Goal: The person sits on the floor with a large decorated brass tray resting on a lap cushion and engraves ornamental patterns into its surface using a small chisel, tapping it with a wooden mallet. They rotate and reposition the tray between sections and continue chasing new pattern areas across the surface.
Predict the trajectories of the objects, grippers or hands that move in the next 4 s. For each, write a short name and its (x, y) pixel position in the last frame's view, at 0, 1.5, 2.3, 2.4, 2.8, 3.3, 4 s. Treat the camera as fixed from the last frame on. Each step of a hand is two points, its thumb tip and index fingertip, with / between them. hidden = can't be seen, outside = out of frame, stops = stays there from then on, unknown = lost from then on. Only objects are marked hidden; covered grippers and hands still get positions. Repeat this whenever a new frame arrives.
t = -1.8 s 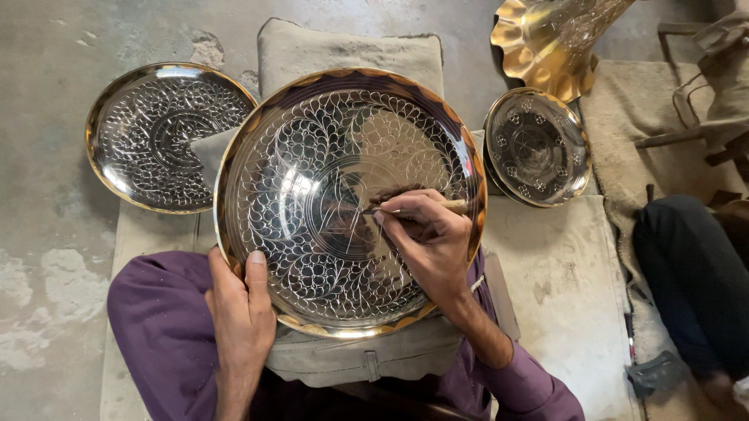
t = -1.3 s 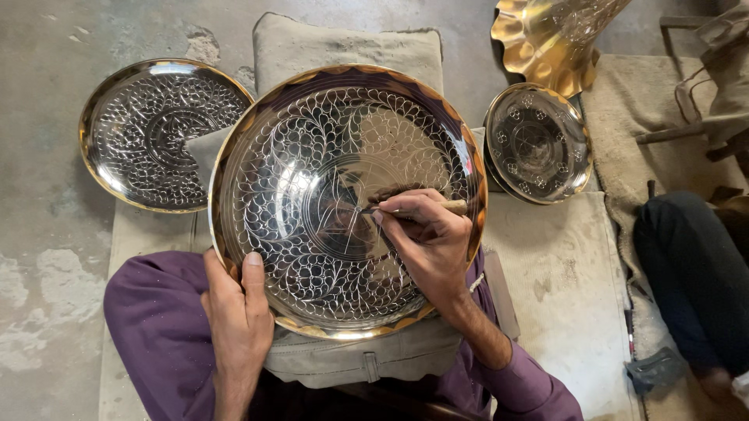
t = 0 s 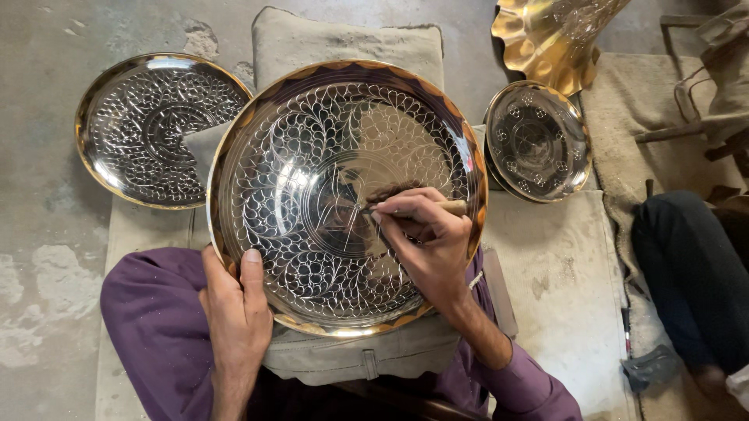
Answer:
small engraving chisel: (418, 208) (416, 214) (417, 216) (416, 213) (404, 201) stops
left hand: (251, 251)/(242, 248) (250, 249)/(241, 243) (253, 252)/(243, 248) (253, 250)/(242, 243) (241, 214)/(226, 196) (239, 210)/(223, 182) (238, 211)/(224, 186)
right hand: (379, 216)/(381, 206) (378, 224)/(378, 215) (377, 227)/(379, 218) (378, 227)/(378, 218) (372, 222)/(370, 214) (370, 223)/(366, 213) (369, 224)/(364, 216)

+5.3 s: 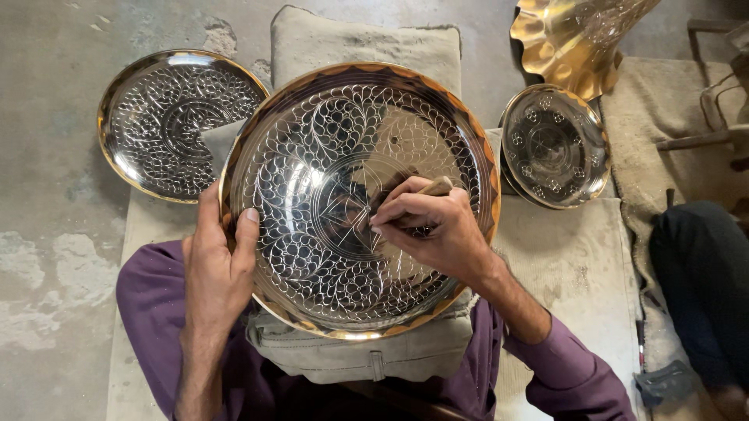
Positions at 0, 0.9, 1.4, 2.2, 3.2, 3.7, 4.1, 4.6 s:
small engraving chisel: (413, 202) (414, 210) (415, 215) (437, 223) (435, 228) (435, 232) stops
left hand: (251, 209)/(236, 181) (248, 211)/(233, 185) (247, 210)/(235, 188) (251, 244)/(230, 223) (250, 242)/(231, 222) (250, 242)/(234, 225) (250, 243)/(235, 226) (250, 235)/(231, 211)
right hand: (377, 230)/(375, 221) (381, 240)/(380, 231) (388, 241)/(385, 234) (402, 228)/(405, 219) (400, 235)/(402, 225) (400, 237)/(401, 229) (397, 245)/(397, 238) (397, 242)/(399, 236)

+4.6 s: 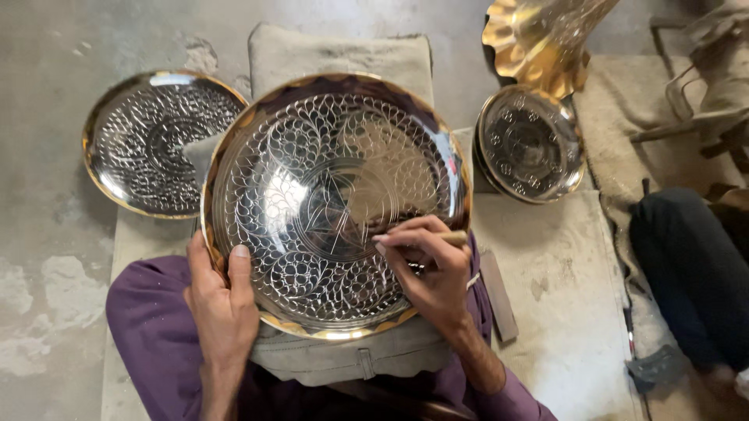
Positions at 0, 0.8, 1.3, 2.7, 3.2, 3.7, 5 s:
small engraving chisel: (421, 237) (293, 308) (233, 295) (165, 260) (298, 160) (340, 162) (351, 169)
flat wooden mallet: (415, 406) (415, 406) (415, 406) (415, 406) hidden hidden (441, 130)
thin pale rope: (473, 281) (473, 281) (447, 263) (444, 287) (440, 307) stops
left hand: (239, 246)/(219, 224) (305, 308)/(320, 300) (258, 282)/(252, 312) (170, 256)/(169, 233) (313, 186)/(285, 138) (348, 188)/(334, 136) (351, 189)/(349, 152)
right hand: (384, 245)/(385, 238) (354, 333)/(337, 341) (438, 272)/(447, 273) (443, 221)/(435, 234) (417, 366)/(419, 368) (437, 378)/(421, 365) (490, 177)/(468, 107)

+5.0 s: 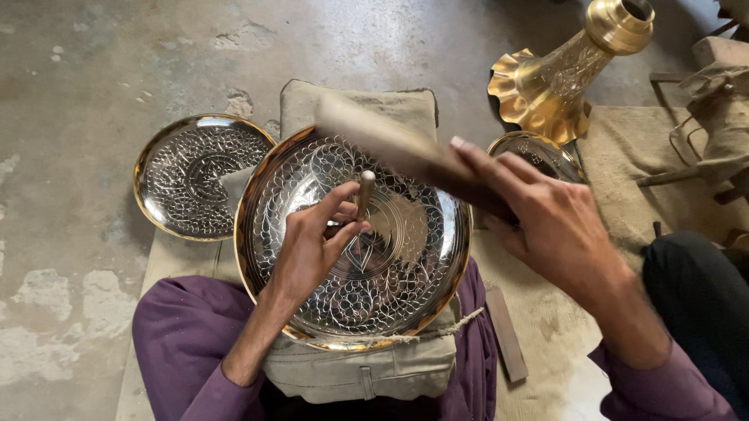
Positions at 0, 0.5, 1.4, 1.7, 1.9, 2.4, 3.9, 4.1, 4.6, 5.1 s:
small engraving chisel: (363, 202) (361, 203) (368, 205) (372, 214) (377, 209) (386, 217) (404, 231) (406, 238) (410, 248) (404, 232)
flat wooden mallet: (439, 167) (451, 180) (439, 140) (446, 187) (440, 176) (446, 198) (490, 292) (490, 277) (478, 284) (479, 257)
left hand: (362, 220)/(362, 187) (362, 224)/(359, 188) (365, 228)/(365, 191) (369, 231)/(373, 194) (370, 235)/(376, 196) (375, 241)/(389, 203) (378, 247)/(411, 225) (375, 255)/(414, 231) (376, 255)/(413, 240) (367, 242)/(406, 221)
right hand: (491, 213)/(468, 149) (480, 203)/(450, 164) (480, 210)/(479, 134) (487, 219)/(460, 171) (493, 222)/(472, 172) (503, 247)/(487, 191) (488, 338)/(511, 295) (490, 327)/(519, 287) (482, 329)/(501, 294) (501, 311)/(514, 273)

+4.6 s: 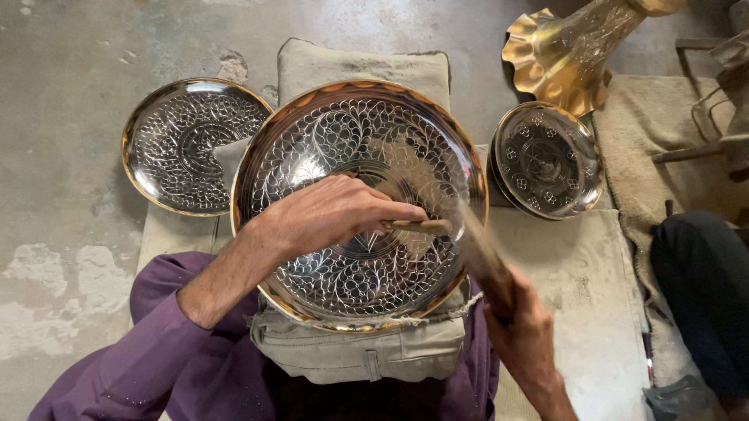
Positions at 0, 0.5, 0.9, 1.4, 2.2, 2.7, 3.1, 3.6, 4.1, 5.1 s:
small engraving chisel: (415, 226) (410, 209) (387, 186) (359, 179) (337, 188) (340, 192) (356, 183) (363, 173) (373, 174) (376, 179)
flat wooden mallet: (488, 265) (490, 235) (479, 195) (474, 117) (434, 133) (461, 139) (493, 145) (483, 135) (483, 136) (472, 134)
left hand: (380, 232)/(419, 217) (371, 219)/(412, 197) (369, 209)/(385, 173) (361, 200)/(356, 163) (360, 205)/(331, 177) (358, 205)/(332, 181) (362, 196)/(352, 165) (364, 194)/(361, 155) (369, 198)/(370, 160) (372, 202)/(379, 161)
right hand: (485, 306)/(505, 272) (504, 288)/(520, 251) (512, 243)/(504, 192) (494, 161)/(481, 112) (480, 164)/(451, 104) (471, 144)/(417, 115) (506, 156)/(470, 116) (520, 161)/(495, 106) (505, 152)/(486, 108) (509, 176)/(506, 121)

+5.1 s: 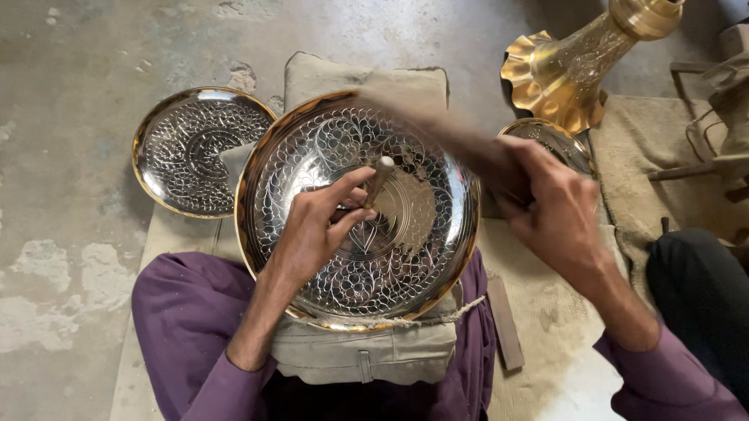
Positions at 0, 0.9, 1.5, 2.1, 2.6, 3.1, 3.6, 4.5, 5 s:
small engraving chisel: (376, 187) (312, 174) (366, 178) (373, 185) (372, 185) (372, 191) (367, 192) (344, 199) (351, 191)
flat wooden mallet: (468, 146) (540, 212) (518, 155) (473, 126) (472, 145) (475, 165) (481, 161) (405, 124) (450, 139)
left hand: (371, 209)/(378, 170) (329, 203)/(306, 157) (364, 205)/(364, 161) (368, 205)/(373, 168) (367, 208)/(371, 169) (369, 209)/(370, 173) (368, 210)/(364, 174) (360, 217)/(343, 189) (364, 210)/(348, 178)
right hand: (504, 187)/(501, 134) (486, 265)/(503, 245) (503, 239)/(526, 184) (511, 189)/(509, 125) (500, 183)/(497, 123) (499, 184)/(486, 128) (498, 176)/(480, 133) (461, 161)/(428, 115) (485, 169)/(449, 115)

